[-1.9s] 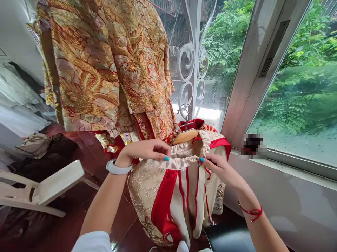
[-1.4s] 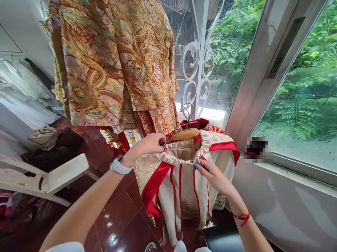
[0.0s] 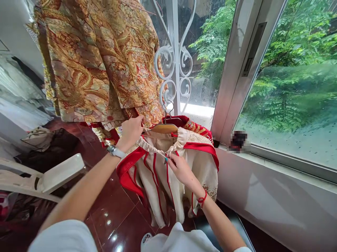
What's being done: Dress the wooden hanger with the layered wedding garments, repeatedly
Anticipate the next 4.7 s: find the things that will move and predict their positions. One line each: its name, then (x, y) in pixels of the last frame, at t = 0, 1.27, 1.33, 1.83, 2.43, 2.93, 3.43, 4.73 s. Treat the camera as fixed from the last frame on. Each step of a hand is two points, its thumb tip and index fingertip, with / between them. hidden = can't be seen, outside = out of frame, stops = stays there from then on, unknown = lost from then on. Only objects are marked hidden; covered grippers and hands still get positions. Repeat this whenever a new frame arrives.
cream skirt with red trim: (168, 172) (170, 173) (171, 176) (172, 179) (170, 180) (173, 175) stops
left hand: (139, 126)/(144, 124) (172, 170)/(177, 164) (170, 167)/(176, 166) (167, 176)/(167, 182) (166, 172)/(164, 183) (160, 169)/(163, 177) (165, 160)/(173, 155) (162, 167)/(162, 161)
right hand: (167, 160)/(171, 166) (156, 155)/(163, 164) (155, 151)/(162, 160) (175, 162)/(170, 157) (167, 163)/(156, 163) (165, 164)/(166, 165) (171, 162)/(165, 163) (171, 154)/(174, 155)

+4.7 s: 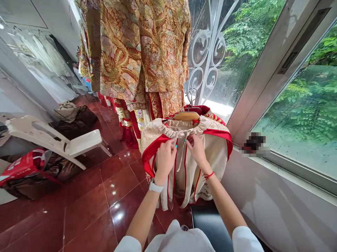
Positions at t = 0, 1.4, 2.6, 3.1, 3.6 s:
cream skirt with red trim: (185, 160) (189, 155) (177, 149) (183, 146) (183, 146)
left hand: (176, 151)/(177, 146) (174, 151)/(173, 144) (171, 138)/(173, 141) (164, 152)/(167, 146) (179, 197)/(184, 201)
right hand: (186, 141)/(188, 143) (206, 139)/(202, 139) (208, 133)/(204, 138) (227, 155)/(227, 150) unknown

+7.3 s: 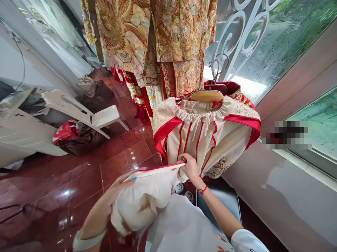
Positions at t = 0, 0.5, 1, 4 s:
cream skirt with red trim: (203, 139) (198, 141) (196, 142) (238, 150)
cream embroidered jacket with red trim: (147, 196) (143, 156) (139, 118) (181, 129)
right hand: (183, 166)/(178, 159) (233, 124)/(244, 109) (244, 126)/(238, 120) (309, 75)/(308, 86)

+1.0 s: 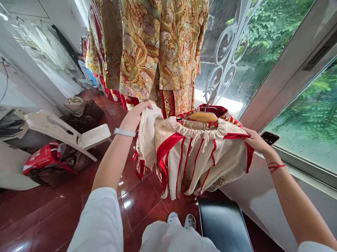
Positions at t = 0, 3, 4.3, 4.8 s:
cream skirt with red trim: (200, 154) (239, 153) stops
cream embroidered jacket with red trim: (147, 137) (186, 144) (193, 136) (184, 135)
left hand: (154, 109)/(151, 108) (188, 131)/(192, 121) unknown
right hand: (235, 137)/(229, 132) (268, 101)/(269, 108) (250, 161)/(245, 152) (250, 175)/(246, 162)

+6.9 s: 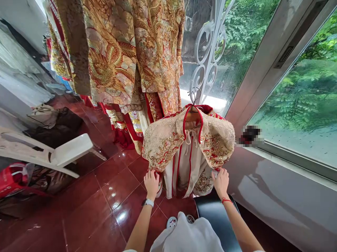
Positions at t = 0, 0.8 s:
cream embroidered jacket with red trim: (187, 140) (188, 153)
left hand: (156, 175)/(155, 173) (187, 180)/(189, 170)
right hand: (214, 172)/(218, 170) (194, 186)/(194, 192)

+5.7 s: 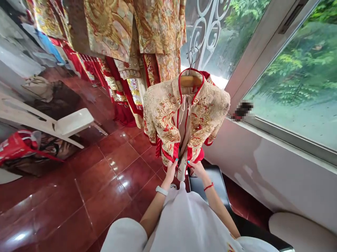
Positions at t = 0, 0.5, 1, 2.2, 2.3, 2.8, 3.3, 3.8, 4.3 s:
right hand: (188, 161)/(188, 159) (178, 163)/(180, 163) (176, 161)/(178, 161) (179, 157)/(181, 154) (179, 157)/(182, 153) (182, 157)/(184, 154) stops

